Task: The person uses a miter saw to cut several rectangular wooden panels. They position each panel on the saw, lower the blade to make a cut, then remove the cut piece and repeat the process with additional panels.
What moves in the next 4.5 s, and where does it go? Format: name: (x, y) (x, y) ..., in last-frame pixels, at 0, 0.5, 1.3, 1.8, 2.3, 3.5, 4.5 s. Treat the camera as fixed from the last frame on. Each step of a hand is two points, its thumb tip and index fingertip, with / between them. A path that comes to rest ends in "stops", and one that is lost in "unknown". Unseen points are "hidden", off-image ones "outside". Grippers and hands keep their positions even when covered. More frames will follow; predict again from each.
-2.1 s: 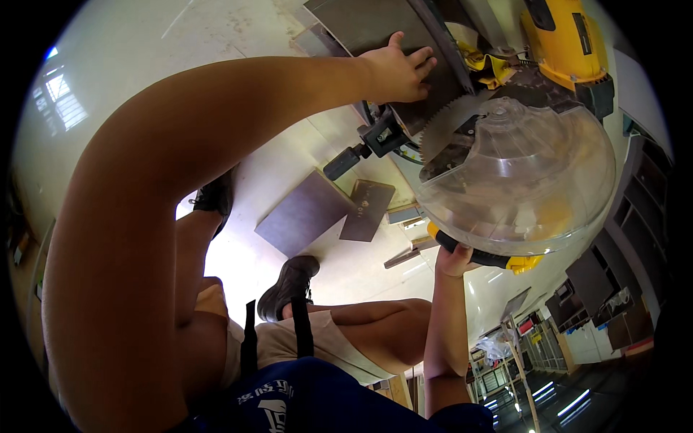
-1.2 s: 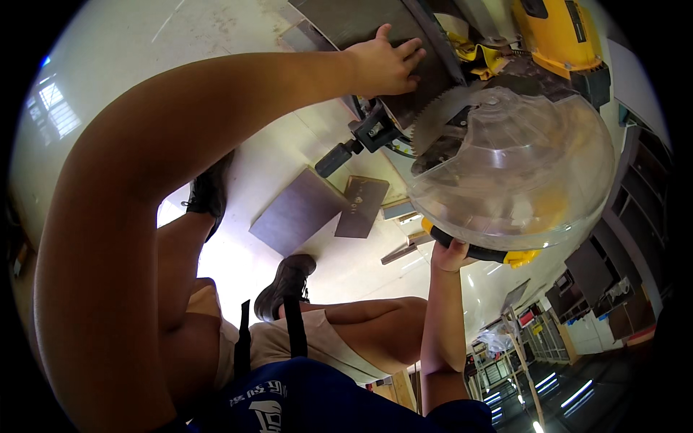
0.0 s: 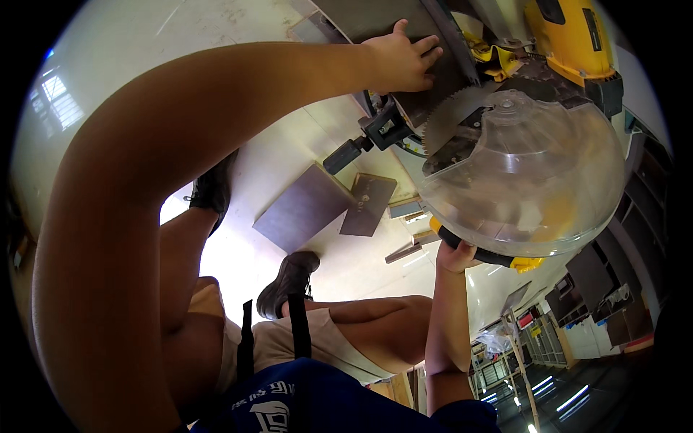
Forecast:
yellow miter saw head with clear guard: (526, 159) (524, 156) (617, 139) (610, 124) (593, 116) (524, 146) (514, 153)
left hand: (387, 81)/(426, 77) (388, 79)/(426, 76) (380, 80)/(421, 71) (376, 90)/(423, 74) (370, 84)/(414, 68) (383, 87)/(429, 79) (384, 80)/(427, 78)
right hand: (458, 238)/(472, 210) (463, 238)/(474, 210) (649, 211)/(634, 182) (654, 182)/(630, 161) (643, 183)/(625, 172) (532, 261)/(538, 216) (522, 263)/(531, 217)

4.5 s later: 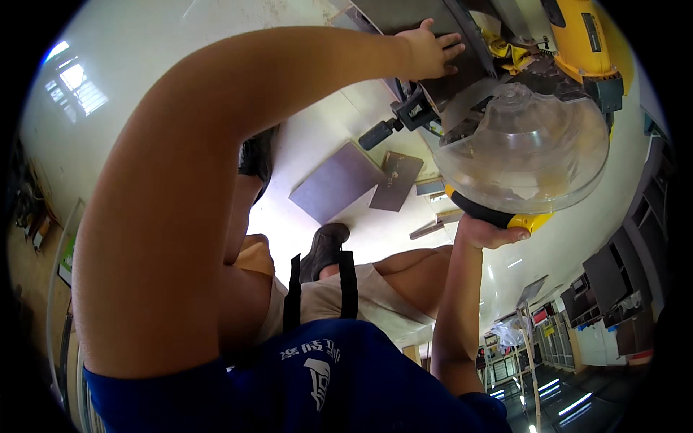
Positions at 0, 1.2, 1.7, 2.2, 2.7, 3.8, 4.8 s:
large brown wooden panel: (417, 27) (457, 72) (459, 66) (450, 50) (443, 42) (440, 33) (443, 36)
left hand: (416, 71)/(453, 70) (433, 67)/(455, 65) (443, 65)/(461, 63) (447, 69)/(463, 66) (443, 64)/(463, 64) (456, 67)/(472, 51) (456, 69)/(470, 55)
right hand: (531, 233)/(541, 197) (517, 230)/(535, 189) (503, 226)/(524, 186) (500, 225)/(523, 189) (500, 225)/(524, 187) (502, 226)/(530, 188) (502, 227)/(531, 187)

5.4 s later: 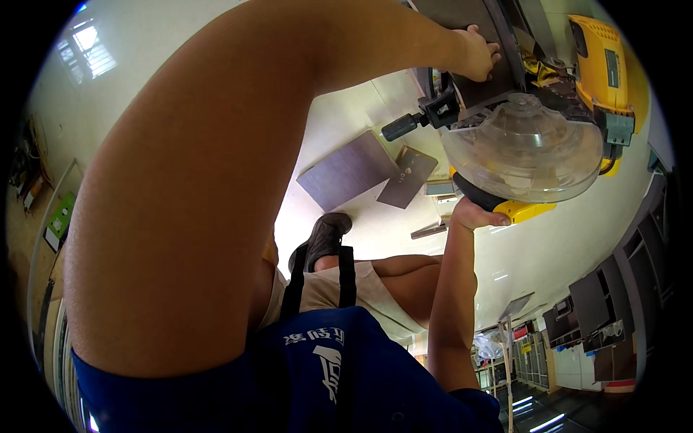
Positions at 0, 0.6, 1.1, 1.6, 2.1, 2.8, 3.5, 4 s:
yellow miter saw head with clear guard: (525, 141) (525, 141) (558, 153) (606, 167) (591, 138) stops
large brown wooden panel: (468, 43) (466, 42) (462, 41) (450, 39) (448, 37) (451, 39) (463, 34) (402, 107)
small dark panel with gold print: (407, 178) (407, 178) (407, 178) (407, 178) (407, 178) (405, 173) (409, 177) (443, 206)
left hand: (479, 77)/(494, 63) (481, 77)/(495, 59) (461, 69)/(482, 78) (445, 62)/(473, 73) (426, 63)/(471, 73) (427, 57)/(471, 70) (444, 42)/(479, 54) (406, 96)/(414, 88)
right hand: (508, 222)/(533, 193) (510, 223)/(532, 191) (564, 240)/(562, 203) (645, 209)/(636, 193) (485, 195)/(493, 187) (398, 196)/(408, 183) (391, 195)/(404, 181) (416, 181)/(423, 163)

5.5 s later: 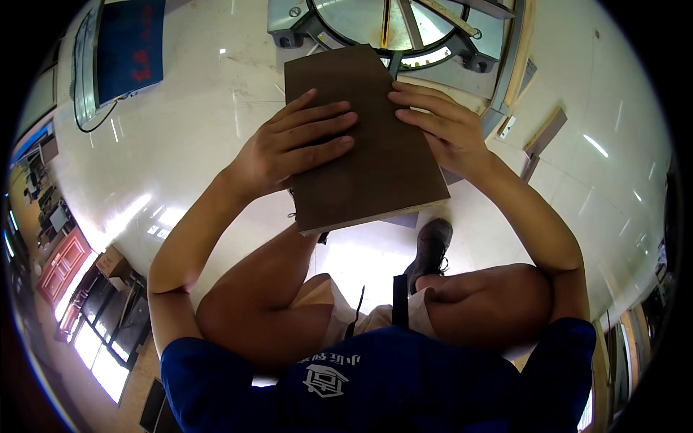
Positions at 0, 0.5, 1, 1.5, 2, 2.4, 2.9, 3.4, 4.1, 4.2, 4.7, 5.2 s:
large brown wooden panel: (363, 139) (349, 123) (294, 105) (336, 97) (318, 64) (301, 28) (316, 21) (323, 17) stops
narrow brown offcut strip: (410, 23) (410, 23) (410, 23) (410, 23) (410, 23) (406, 19) (438, 68) (471, 118) (469, 126) stops
left hand: (322, 169)/(353, 141) (322, 163)/(347, 148) (282, 138)/(303, 111) (285, 119)/(274, 87) (271, 109)/(284, 105) (254, 43)/(251, 46) (273, 29)/(263, 39) (303, 43)/(282, 9) (337, 52)/(341, 20) stops
right hand: (420, 125)/(398, 112) (409, 131)/(388, 130) (410, 67)/(410, 78) (368, 124)/(361, 103) (318, 102)/(324, 84) (407, 56)/(417, 61) (444, 97)/(457, 103) (469, 145)/(481, 149) (410, 62)/(412, 26) (399, 57)/(406, 18) (393, 52)/(400, 15) (390, 52)/(398, 15)

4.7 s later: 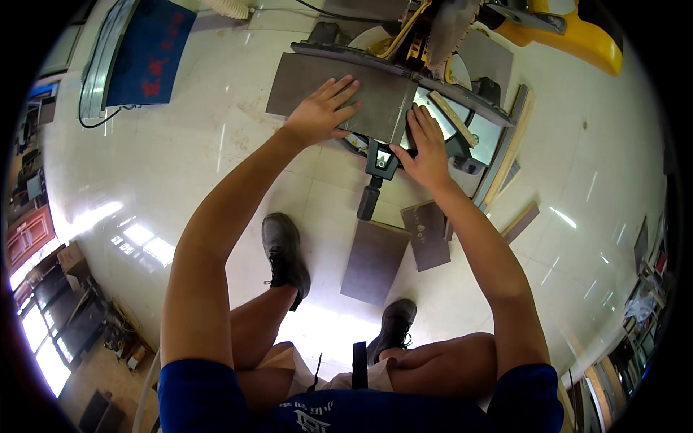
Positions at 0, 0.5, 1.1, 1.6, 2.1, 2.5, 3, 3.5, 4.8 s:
yellow miter saw head with clear guard: (476, 17) (476, 17) (476, 17) (476, 17) (476, 17) (476, 17) outside (478, 61) (501, 92)
right hand: (396, 146)/(412, 111) (394, 145)/(410, 111) (396, 147)/(411, 112) (395, 147)/(411, 112) (393, 147)/(410, 113) (530, 110)/(525, 105) unknown

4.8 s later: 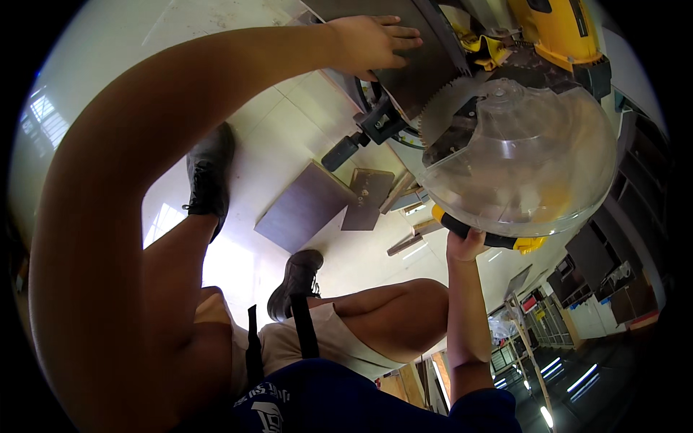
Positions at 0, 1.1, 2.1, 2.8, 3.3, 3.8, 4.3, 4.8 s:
yellow miter saw head with clear guard: (520, 146) (544, 156) (597, 102) (555, 158) (538, 144) (522, 142) (517, 147) (513, 147)
large brown wooden panel: (392, 43) (382, 36) (382, 36) (383, 36) (381, 31) (388, 36) (407, 53) (411, 55)
left hand: (371, 75)/(402, 62) (382, 63)/(388, 57) (360, 71)/(388, 56) (366, 69)/(394, 57) (373, 69)/(396, 59) (381, 67)/(399, 60) (387, 65)/(401, 55) (390, 64)/(402, 55)
right hand: (466, 223)/(475, 199) (509, 230)/(523, 193) (649, 160)/(634, 157) (555, 234)/(526, 203) (534, 243)/(506, 201) (526, 241)/(529, 198) (522, 245)/(532, 196) (514, 245)/(525, 196)

